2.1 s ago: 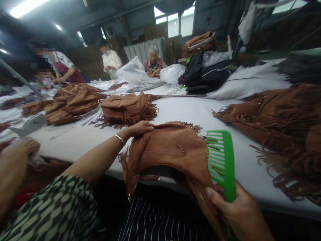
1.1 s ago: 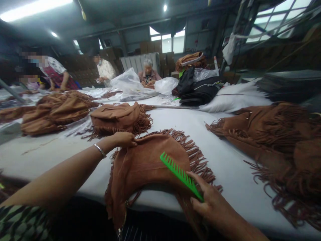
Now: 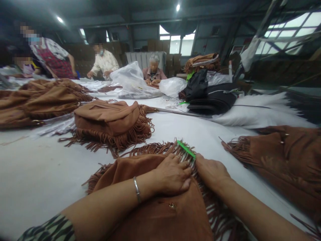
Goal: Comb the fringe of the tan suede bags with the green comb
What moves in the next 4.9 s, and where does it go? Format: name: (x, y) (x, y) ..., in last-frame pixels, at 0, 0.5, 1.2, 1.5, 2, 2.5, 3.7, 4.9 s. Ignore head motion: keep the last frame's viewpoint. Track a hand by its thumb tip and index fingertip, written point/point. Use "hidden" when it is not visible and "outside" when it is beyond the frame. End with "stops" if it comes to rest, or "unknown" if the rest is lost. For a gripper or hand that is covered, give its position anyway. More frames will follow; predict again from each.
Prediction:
green wide-tooth comb: (191, 153) (195, 143) (199, 131) (212, 174) (219, 156) (195, 167) hidden hidden
left hand: (192, 181)/(190, 173) (190, 178)/(185, 172) (190, 176)/(186, 170) (191, 176)/(187, 170) (192, 184)/(198, 178) (192, 184)/(193, 179) (184, 188)/(187, 195) (183, 187)/(185, 192)

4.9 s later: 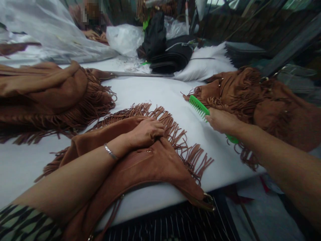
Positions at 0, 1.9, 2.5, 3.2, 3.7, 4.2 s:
tan suede fringed bag: (138, 154) (136, 154) (137, 154) (127, 150) (123, 146) (124, 145)
green wide-tooth comb: hidden (216, 133) (228, 142) (209, 147) (182, 120) (212, 129)
left hand: (158, 135)/(159, 139) (157, 133)/(157, 138) (160, 136)/(167, 137) (177, 191)/(168, 176) (175, 191)/(170, 171) (171, 169)/(171, 158)

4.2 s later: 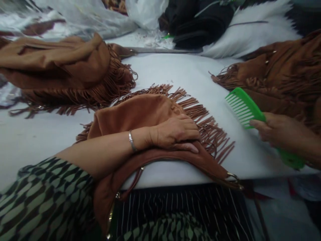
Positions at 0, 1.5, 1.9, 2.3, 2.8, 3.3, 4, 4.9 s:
tan suede fringed bag: (148, 124) (146, 143) (144, 150) (144, 151) (143, 148) (143, 147) (143, 141) (144, 142)
green wide-tooth comb: (252, 115) (259, 146) stops
left hand: (197, 151)/(195, 142) (229, 185)/(232, 172) (255, 207)/(234, 176) (248, 193)/(229, 177) (251, 197)/(232, 177) (239, 191)/(233, 180) (227, 181)/(227, 171) (234, 182)/(230, 175)
right hand: (248, 118)/(256, 128) (235, 186)/(226, 180) (241, 176)/(234, 166) (233, 176)/(225, 171) (230, 166)/(228, 167) (237, 179)/(235, 178) (247, 195)/(239, 194) (246, 190)/(235, 179)

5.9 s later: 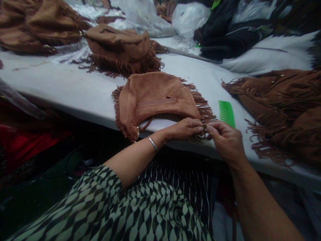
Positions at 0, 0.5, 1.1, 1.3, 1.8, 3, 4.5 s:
left hand: (210, 130)/(202, 136) (206, 131)/(202, 136) (205, 138)/(201, 142) (203, 139)/(203, 142) (204, 134)/(202, 137) (199, 140)/(201, 140) (200, 138)/(200, 139)
right hand: (206, 126)/(205, 128) (205, 126)/(205, 130) (204, 130)/(205, 135) (204, 131)/(205, 135) (205, 130)/(206, 135) (214, 147)/(222, 159) (201, 140)/(202, 141)

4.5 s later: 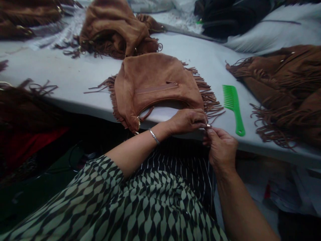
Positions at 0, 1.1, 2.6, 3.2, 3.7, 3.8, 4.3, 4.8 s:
left hand: (205, 125)/(205, 126) (206, 122)/(204, 123) (204, 119)/(203, 120) (206, 116)/(203, 118) (208, 119)/(206, 119) (208, 119)/(206, 119) (208, 118)/(205, 117) (209, 115)/(203, 115)
right hand: (207, 128)/(207, 128) (208, 119)/(207, 123) (210, 119)/(209, 123) (211, 117)/(209, 120) (209, 116)/(208, 117) stops

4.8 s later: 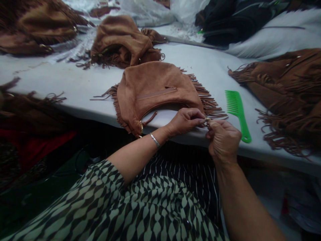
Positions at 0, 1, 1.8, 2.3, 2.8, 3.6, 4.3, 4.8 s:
left hand: (210, 122)/(205, 122) (204, 125)/(207, 127) (208, 116)/(202, 115) (208, 119)/(202, 116) (208, 123)/(204, 120) (208, 121)/(204, 118) (209, 112)/(203, 112) (208, 111)/(203, 114)
right hand: (211, 121)/(211, 123) (208, 125)/(207, 128) (238, 187)/(242, 190) (212, 124)/(212, 120) (209, 118)/(209, 119) (204, 116)/(204, 112) (201, 110)/(200, 109) (200, 110)/(201, 114)

